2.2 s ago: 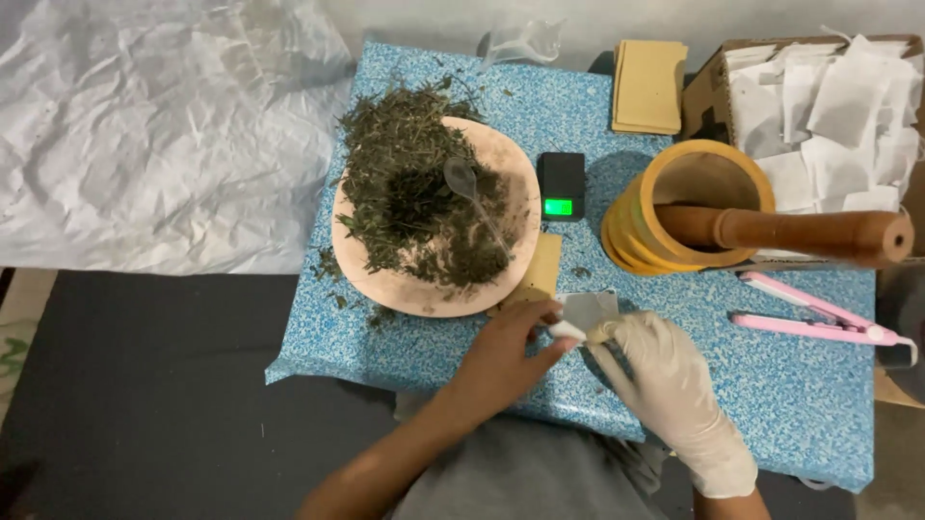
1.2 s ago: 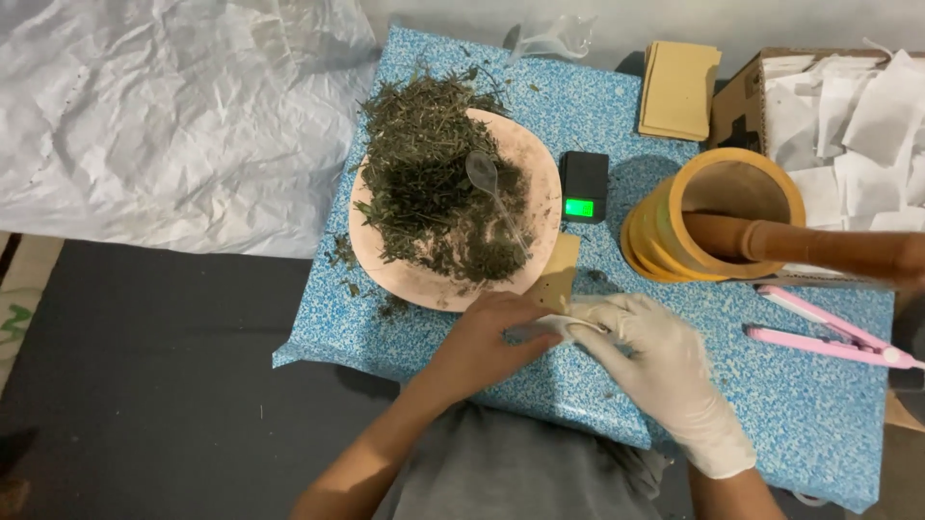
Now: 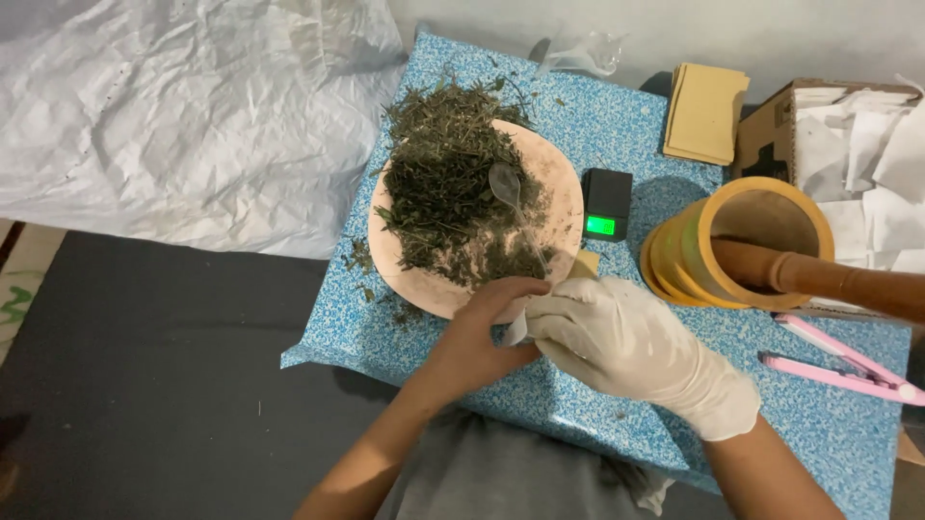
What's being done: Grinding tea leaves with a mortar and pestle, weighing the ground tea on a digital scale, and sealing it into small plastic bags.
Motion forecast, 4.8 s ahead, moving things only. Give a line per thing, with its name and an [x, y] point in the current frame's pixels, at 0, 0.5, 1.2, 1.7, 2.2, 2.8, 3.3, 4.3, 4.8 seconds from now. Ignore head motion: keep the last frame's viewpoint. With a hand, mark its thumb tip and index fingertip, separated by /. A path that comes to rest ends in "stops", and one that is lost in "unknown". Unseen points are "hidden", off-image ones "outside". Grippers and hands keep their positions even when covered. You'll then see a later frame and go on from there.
white tea bag sachet: [517, 326] [477, 297] [493, 285] [507, 277] [499, 269] [517, 267] [521, 265] [547, 274] [543, 272]
clear plastic spoon: [516, 207] [516, 207] [548, 238] [539, 262] [560, 254] [558, 270] [551, 261] [567, 266] [577, 269]
left hand: [545, 340]/[547, 287] [507, 294]/[499, 286] [504, 291]/[496, 272] [518, 278]/[512, 264] [515, 264]/[506, 250] [515, 266]/[529, 248] [532, 282]/[540, 247] [558, 277]/[558, 249] [557, 286]/[553, 257]
right hand: [529, 336]/[540, 328] [535, 230]/[546, 229] [574, 247]/[575, 246] [550, 283]/[556, 277] [600, 279]/[594, 274] [597, 287]/[594, 289] [573, 267]/[576, 268] [559, 250]/[588, 263] [621, 250]/[655, 259]

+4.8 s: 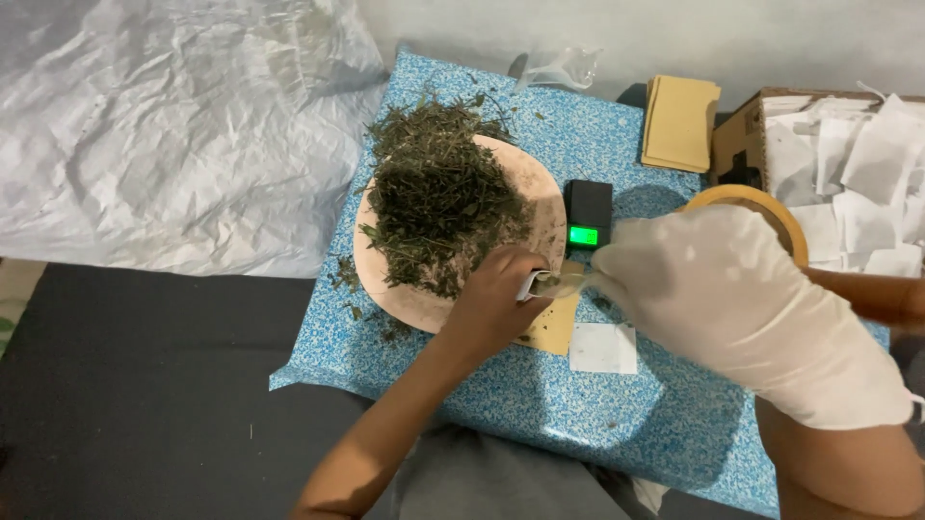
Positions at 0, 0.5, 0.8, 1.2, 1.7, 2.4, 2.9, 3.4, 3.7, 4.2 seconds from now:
white tea bag sachet: [532, 285] [480, 275] [474, 297] [480, 289] [471, 269] [496, 273] [529, 280] [505, 262] [476, 247] [554, 270]
clear plastic spoon: [561, 285] [546, 259] [528, 233] [515, 261] [523, 261] [529, 278] [539, 259] [549, 239] [532, 241] [509, 244]
left hand: [546, 298]/[541, 270] [507, 280]/[497, 259] [477, 312]/[478, 282] [479, 300]/[483, 274] [492, 266]/[483, 253] [493, 289]/[502, 249] [541, 288]/[539, 259] [531, 270]/[518, 252] [496, 226]/[514, 227] [548, 259]/[559, 249]
right hand: [604, 263]/[637, 271] [593, 235]/[630, 248] [557, 240]/[561, 237] [538, 271]/[538, 272] [563, 279]/[555, 274] [561, 282]/[563, 285] [586, 262]/[596, 265] [621, 223]/[637, 242] [537, 261]/[547, 244] [569, 311]/[569, 294]

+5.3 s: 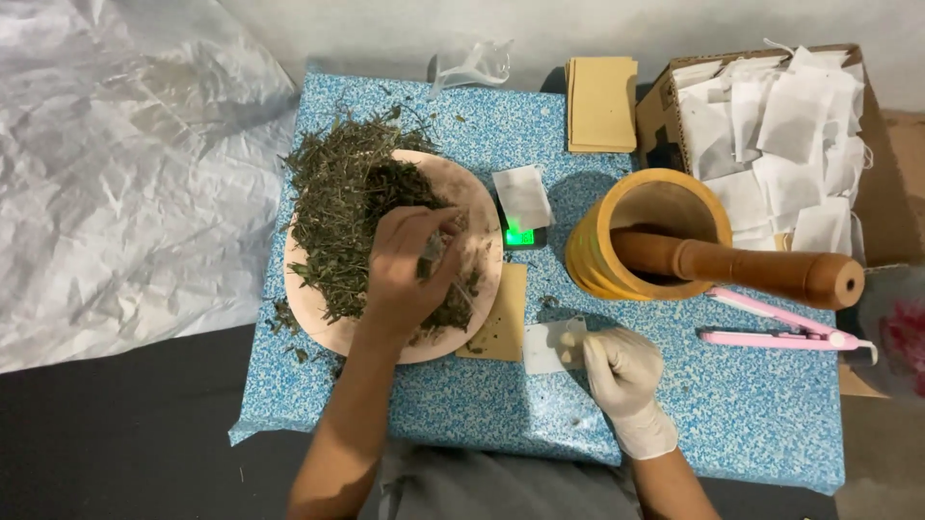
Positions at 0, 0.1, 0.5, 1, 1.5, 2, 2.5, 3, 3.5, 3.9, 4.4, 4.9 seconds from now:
white tea bag sachet: [523, 198] [523, 198] [523, 198] [525, 193] [605, 379] outside [842, 210] stops
white tea bag sachet: [554, 347] [554, 347] [554, 347] [554, 347] [554, 347] [554, 347] [554, 347] [562, 347] [574, 341] [697, 321] [638, 310] [622, 292]
clear plastic zip bag: [474, 66] [474, 66] [474, 66] [474, 66] [474, 66] [474, 66] [474, 66] [486, 63] [533, 165] [535, 301] [544, 339] [526, 323]
bunch of empty white tea bags: hidden hidden hidden hidden hidden hidden hidden hidden [532, 168] [534, 309] [545, 337] [542, 333]
left hand: [459, 236]/[457, 212] [462, 236]/[461, 215] [476, 220]/[474, 205] [504, 176]/[493, 172] [530, 248]/[524, 226] [505, 323]/[506, 293] [504, 194]/[485, 203] [464, 86]/[471, 33] [482, 181]/[472, 117] [480, 320]/[474, 232] [490, 354]/[485, 267] [498, 330]/[482, 256]
right hand: [589, 333]/[577, 367] [591, 328]/[575, 356] [589, 321]/[576, 356] [600, 311]/[589, 352] [789, 277]/[765, 303] outside/[911, 227] [595, 350]/[606, 315] [574, 355]/[581, 342] [590, 365]/[616, 353] [672, 399]/[691, 354] [627, 387]/[624, 352] [576, 384]/[591, 336]

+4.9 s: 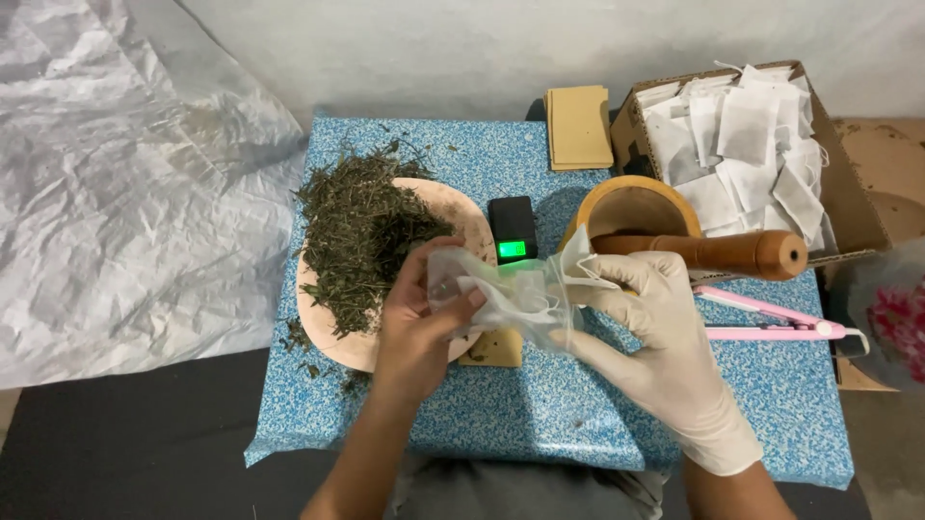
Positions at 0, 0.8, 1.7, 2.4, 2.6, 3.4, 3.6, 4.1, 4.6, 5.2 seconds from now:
white tea bag sachet: [585, 263] [646, 245] [651, 263] [628, 256] [621, 259] [515, 287] [496, 275] [452, 274] [482, 109] [452, 153]
clear plastic zip bag: [503, 296] [400, 232] [482, 127] [472, 143] stops
bunch of empty white tea bags: [517, 303] [581, 279] [593, 295] [572, 284] [552, 301] [486, 325] [470, 307] [458, 298] [475, 115] [462, 160]
left hand: [481, 306]/[463, 242] [361, 244]/[336, 207] [454, 134]/[448, 82] [559, 313]/[551, 250] [538, 307]/[539, 280] [484, 327]/[494, 321] [465, 310]/[464, 312] [440, 286]/[454, 301] [393, 276]/[401, 268] [332, 305]/[333, 295]
right hand: [549, 345]/[558, 299] [622, 303]/[636, 276] [617, 328]/[636, 267] [595, 325]/[613, 263] [595, 334]/[612, 269] [512, 338]/[509, 301] [487, 318]/[507, 240] [497, 276]/[488, 241] [487, 140]/[482, 126] [456, 268]/[461, 248]

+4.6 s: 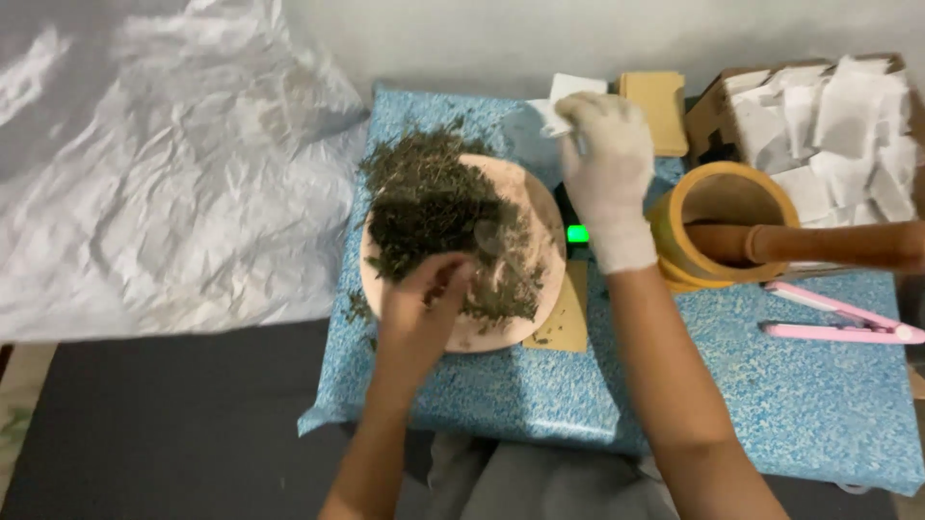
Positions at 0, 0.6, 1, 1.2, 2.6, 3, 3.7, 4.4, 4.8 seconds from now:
clear plastic spoon: [499, 253] [505, 256] [490, 250] [497, 244] [487, 244] [475, 227] [498, 197] [491, 204] [502, 207]
white tea bag sachet: [575, 101] [537, 145] stops
bunch of empty white tea bags: [567, 107] [546, 153] stops
left hand: [467, 272]/[470, 264] [395, 297]/[393, 286] [429, 329]/[428, 310] [452, 320]/[446, 306] [394, 273]/[407, 265] [404, 248]/[411, 242] [399, 246]/[397, 227] [412, 238]/[411, 226] [440, 253]/[443, 243]
right hand: [563, 135]/[561, 120] [518, 267]/[526, 247] [521, 260]/[527, 253] [533, 264]/[526, 260] [522, 253]/[506, 238] [508, 234]/[494, 219] [541, 207]/[530, 188] [532, 216]/[520, 198] [543, 219]/[539, 212]

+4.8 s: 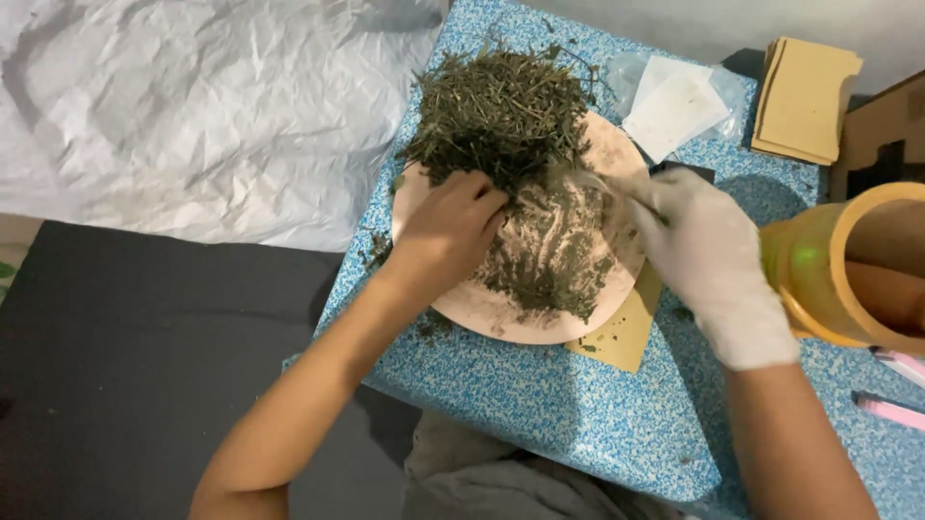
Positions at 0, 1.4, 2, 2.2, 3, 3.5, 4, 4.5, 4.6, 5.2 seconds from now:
clear plastic spoon: [581, 178] [546, 184] [566, 190] [550, 202] [550, 272] [526, 287] [557, 293] hidden hidden hidden
left hand: [494, 215]/[500, 205] [468, 216]/[471, 197] [469, 227]/[469, 203] [467, 246]/[471, 228] [483, 319]/[506, 288] [447, 290]/[456, 259] [479, 318]/[487, 291] [515, 329]/[513, 295] [536, 343]/[537, 307] outside
right hand: [624, 204]/[620, 193] [590, 203]/[576, 186] [607, 213]/[594, 196] [592, 220]/[579, 205] [586, 296]/[569, 276] [563, 292]/[555, 291] [613, 319]/[580, 289] [571, 293]/[561, 263] [573, 300]/[562, 261] outside

